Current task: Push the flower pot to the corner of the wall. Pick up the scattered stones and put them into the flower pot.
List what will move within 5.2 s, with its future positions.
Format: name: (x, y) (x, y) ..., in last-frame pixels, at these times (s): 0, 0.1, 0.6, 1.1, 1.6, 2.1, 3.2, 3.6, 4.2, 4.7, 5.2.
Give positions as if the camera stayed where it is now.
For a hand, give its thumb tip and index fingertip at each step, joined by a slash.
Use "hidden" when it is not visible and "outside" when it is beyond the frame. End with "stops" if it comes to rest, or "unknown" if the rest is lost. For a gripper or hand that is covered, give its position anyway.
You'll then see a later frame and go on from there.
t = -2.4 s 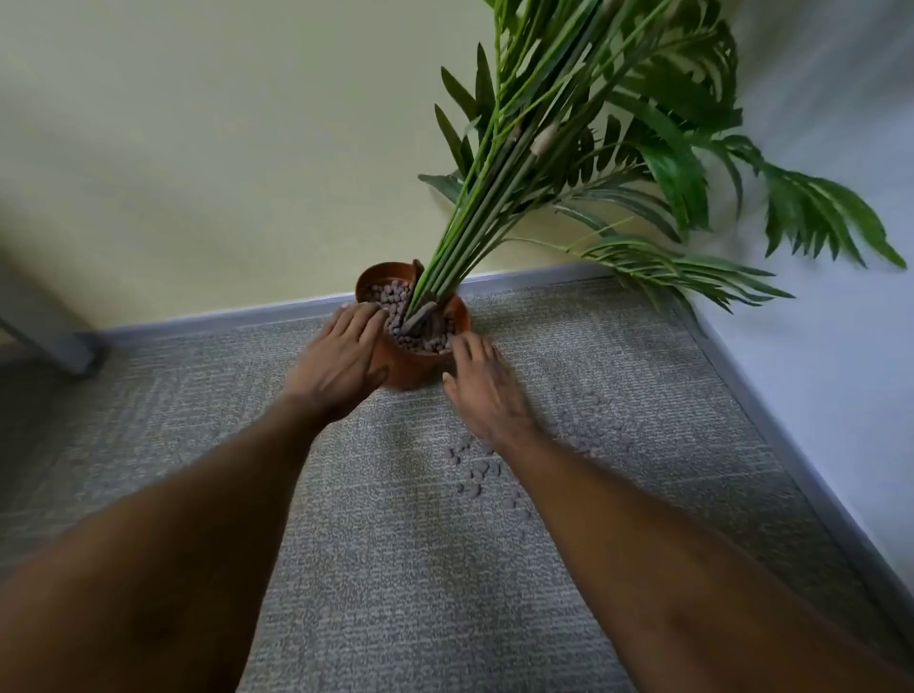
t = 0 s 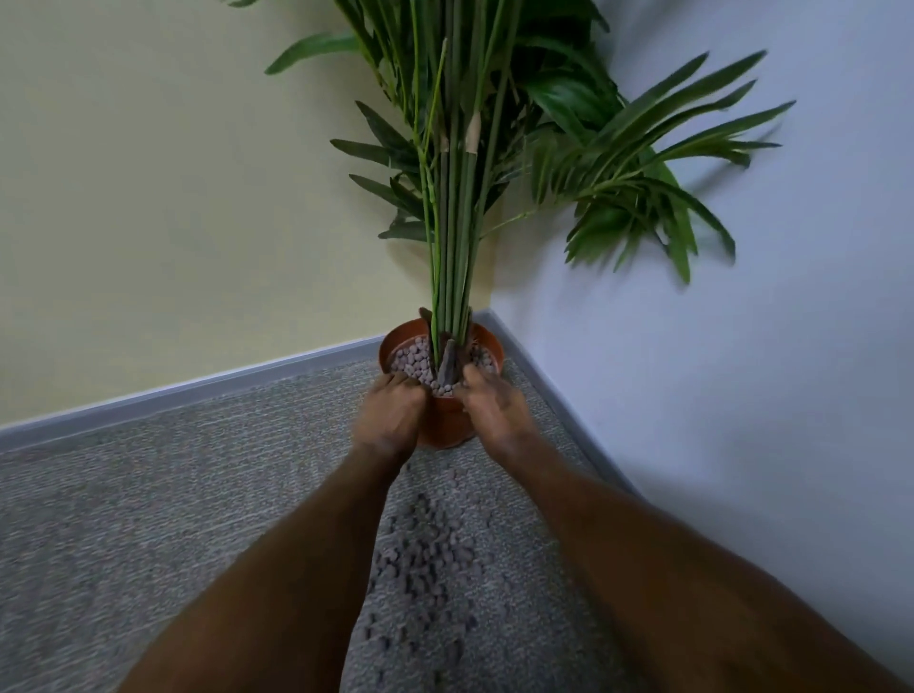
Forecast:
handful of small stones: hidden hidden hidden hidden hidden hidden (335, 541) (332, 561) (414, 395) (448, 367) hidden
left hand: (416, 405)/(417, 402) (421, 403)/(420, 396) (426, 398)/(427, 385) (423, 405)/(428, 374) (409, 431)/(407, 376) (306, 525)/(297, 466) (295, 575)/(307, 548) (302, 578)/(310, 578) (300, 590)/(302, 606) (326, 486)/(341, 500) (414, 370)/(425, 383)
right hand: (467, 390)/(459, 381) (461, 389)/(457, 381) (460, 397)/(457, 381) (472, 406)/(461, 381) (471, 435)/(467, 382) (409, 481)/(409, 458) (349, 534)/(334, 546) (333, 565)/(328, 564) (411, 405)/(403, 395) (445, 375)/(438, 358) (456, 433)/(456, 386)

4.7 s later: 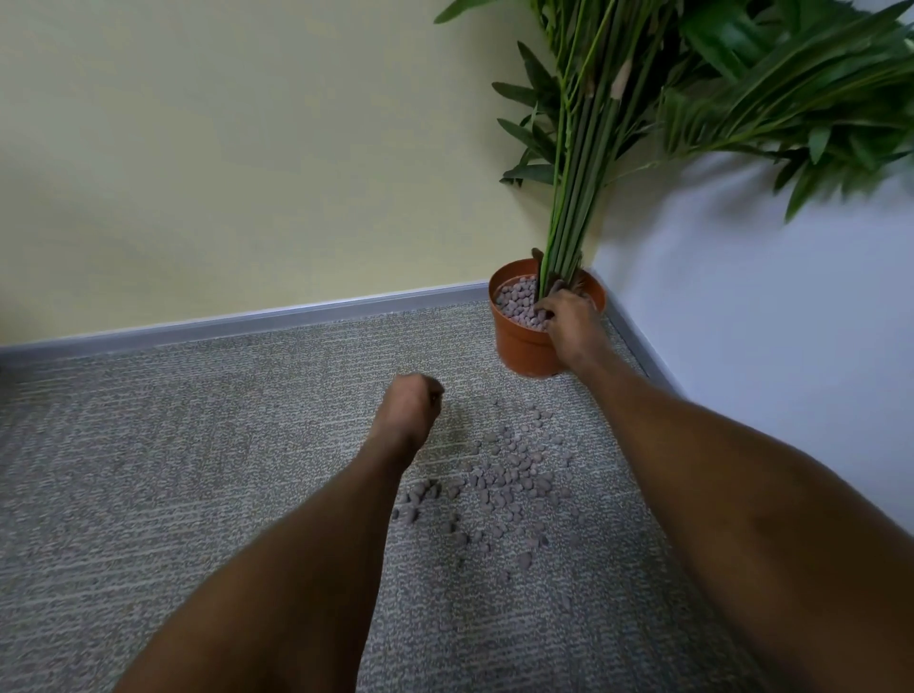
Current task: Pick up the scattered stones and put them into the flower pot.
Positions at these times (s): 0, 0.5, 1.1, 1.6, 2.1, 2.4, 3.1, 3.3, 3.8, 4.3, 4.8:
handful of small stones: hidden hidden hidden hidden (414, 502) (415, 497) (418, 487) (415, 484) (410, 473) (464, 395) (531, 301)
left hand: (429, 399)/(442, 412) (518, 308)/(528, 320) (504, 327)/(513, 307) (384, 417)/(390, 392) (313, 456)/(317, 433) (361, 485)/(362, 465) (407, 504)/(402, 491) (404, 501)/(404, 499) (407, 490)/(406, 499) (420, 474)/(431, 470) (431, 466)/(439, 466)
right hand: (545, 319)/(539, 303) (548, 375)/(554, 331) (536, 380)/(548, 332) (437, 452)/(424, 428) (339, 606)/(336, 594) (364, 525)/(377, 528) (428, 493)/(409, 474) (424, 492)/(409, 477) (414, 472)/(418, 484) (467, 397)/(453, 388) (526, 307)/(524, 289)

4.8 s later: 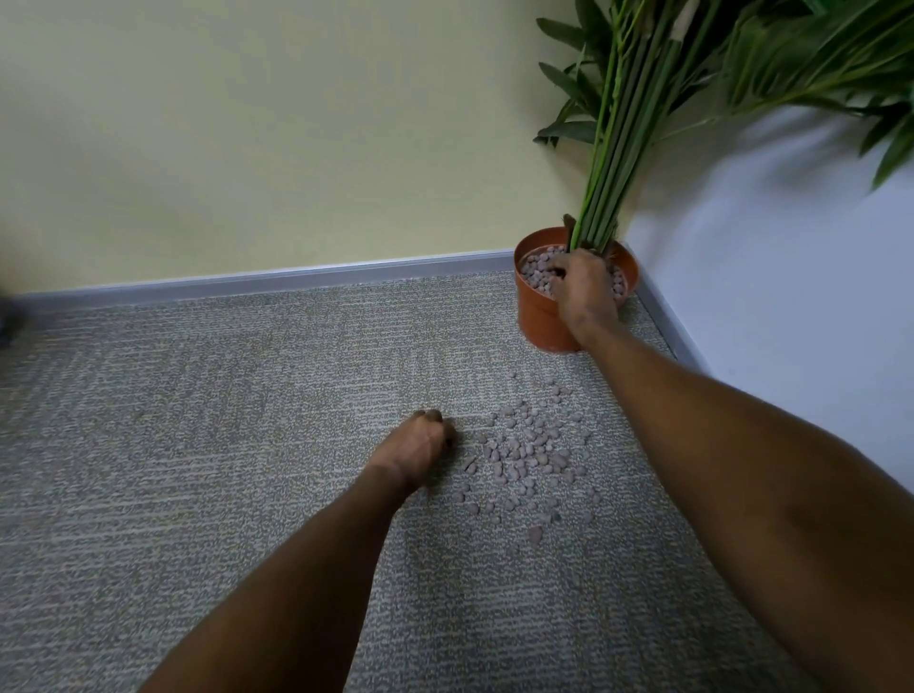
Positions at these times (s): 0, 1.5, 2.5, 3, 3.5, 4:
left hand: (445, 435)/(453, 436) (568, 273)/(569, 277) (503, 382)/(497, 349) (512, 372)/(501, 330) (515, 369)/(519, 373) (490, 382)/(500, 392)
right hand: (554, 278)/(553, 259) (556, 353)/(568, 302) (601, 408)/(600, 371) (556, 399)/(543, 365) (574, 402)/(554, 396) (552, 355)/(546, 356)

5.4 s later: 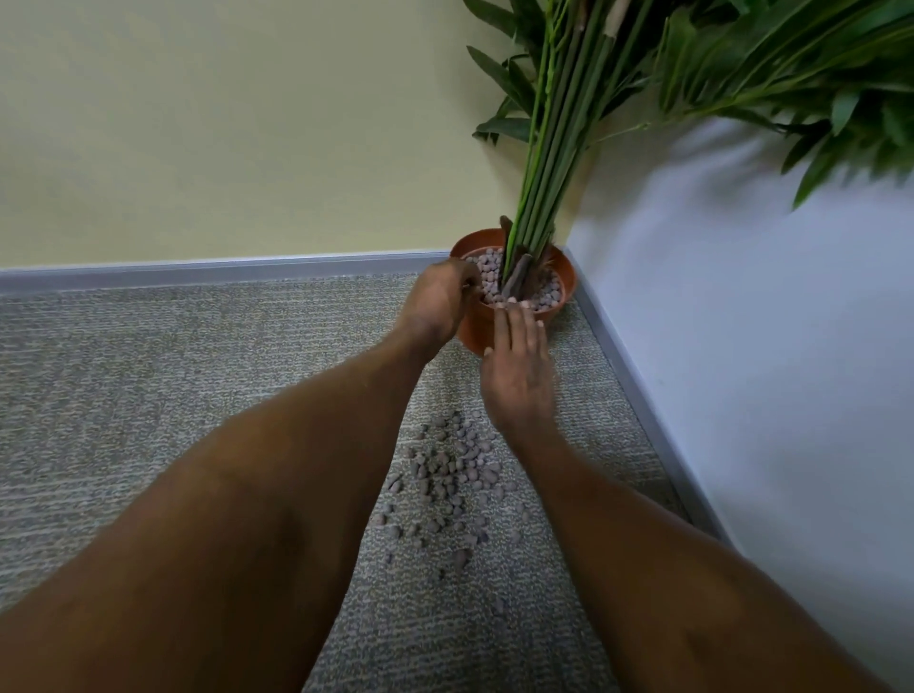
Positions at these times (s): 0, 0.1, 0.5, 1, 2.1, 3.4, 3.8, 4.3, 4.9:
handful of small stones: hidden hidden hidden (451, 443) (449, 425) hidden (473, 392) (521, 314) (523, 307)
left hand: (470, 288)/(477, 292) (472, 286)/(482, 289) (476, 294)/(476, 273) (429, 407)/(424, 376) (440, 434)/(437, 421) unknown
right hand: (490, 349)/(508, 308) (482, 354)/(506, 309) (478, 354)/(506, 307) (458, 417)/(467, 387) (462, 424)/(459, 418) unknown

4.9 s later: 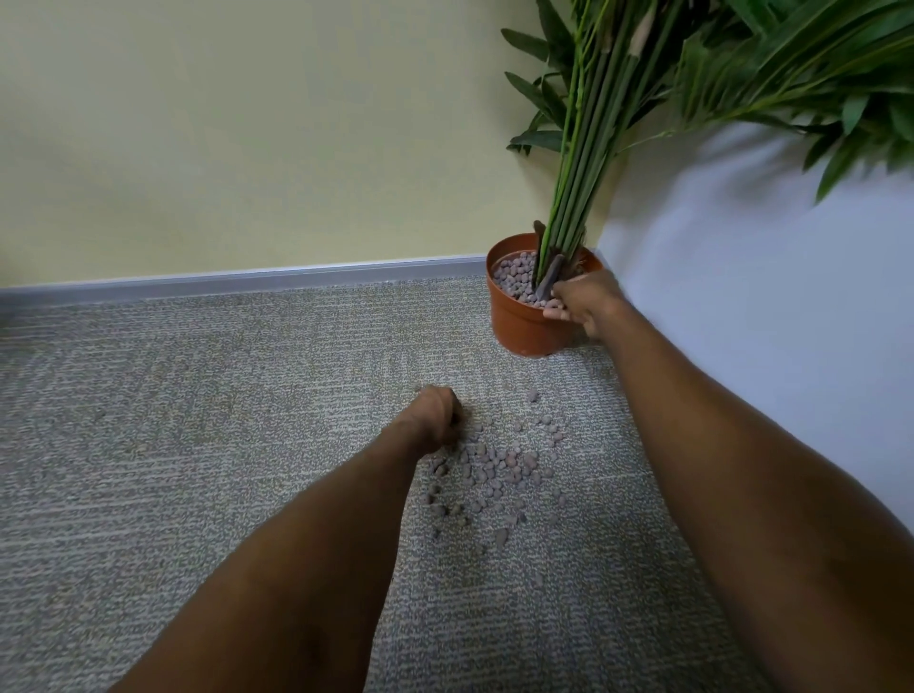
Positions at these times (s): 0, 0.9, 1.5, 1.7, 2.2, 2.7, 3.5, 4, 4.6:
left hand: (452, 428)/(449, 430) (512, 266)/(513, 262) (455, 272)/(455, 268) (396, 314)/(397, 304) (341, 417)/(351, 382) (336, 401)/(353, 399) (441, 469)/(441, 444) (454, 462)/(456, 456) (478, 440)/(476, 437)
right hand: (544, 290)/(557, 269) (539, 332)/(563, 302) (531, 339)/(562, 302) (526, 341)/(560, 300) (533, 413)/(541, 379) (510, 427)/(505, 400) (469, 489)/(460, 430) (474, 464)/(470, 450) (490, 413)/(478, 433)

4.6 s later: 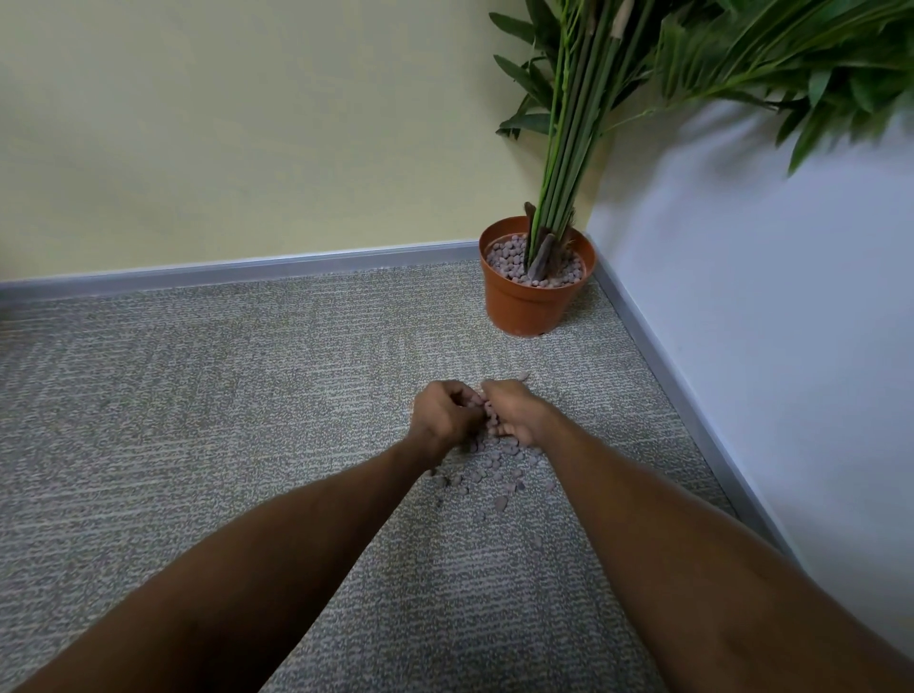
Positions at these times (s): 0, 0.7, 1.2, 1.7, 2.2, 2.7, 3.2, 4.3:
handful of small stones: (490, 414) (520, 326) (541, 267) hidden hidden hidden hidden hidden
handful of small stones: hidden hidden hidden hidden hidden hidden (546, 404) (526, 392)
left hand: (477, 413)/(475, 411) (459, 401)/(453, 398) (465, 391)/(465, 384) (492, 269)/(493, 264) (518, 257)/(522, 261) (496, 302)/(490, 272) (489, 405)/(493, 394) (508, 400)/(517, 398)
right hand: (487, 389)/(476, 408) (503, 313)/(501, 313) (544, 274)/(539, 257) (532, 298)/(547, 275) (537, 339)/(548, 278) (555, 345)/(555, 297) (529, 431)/(542, 395) (538, 397)/(531, 403)

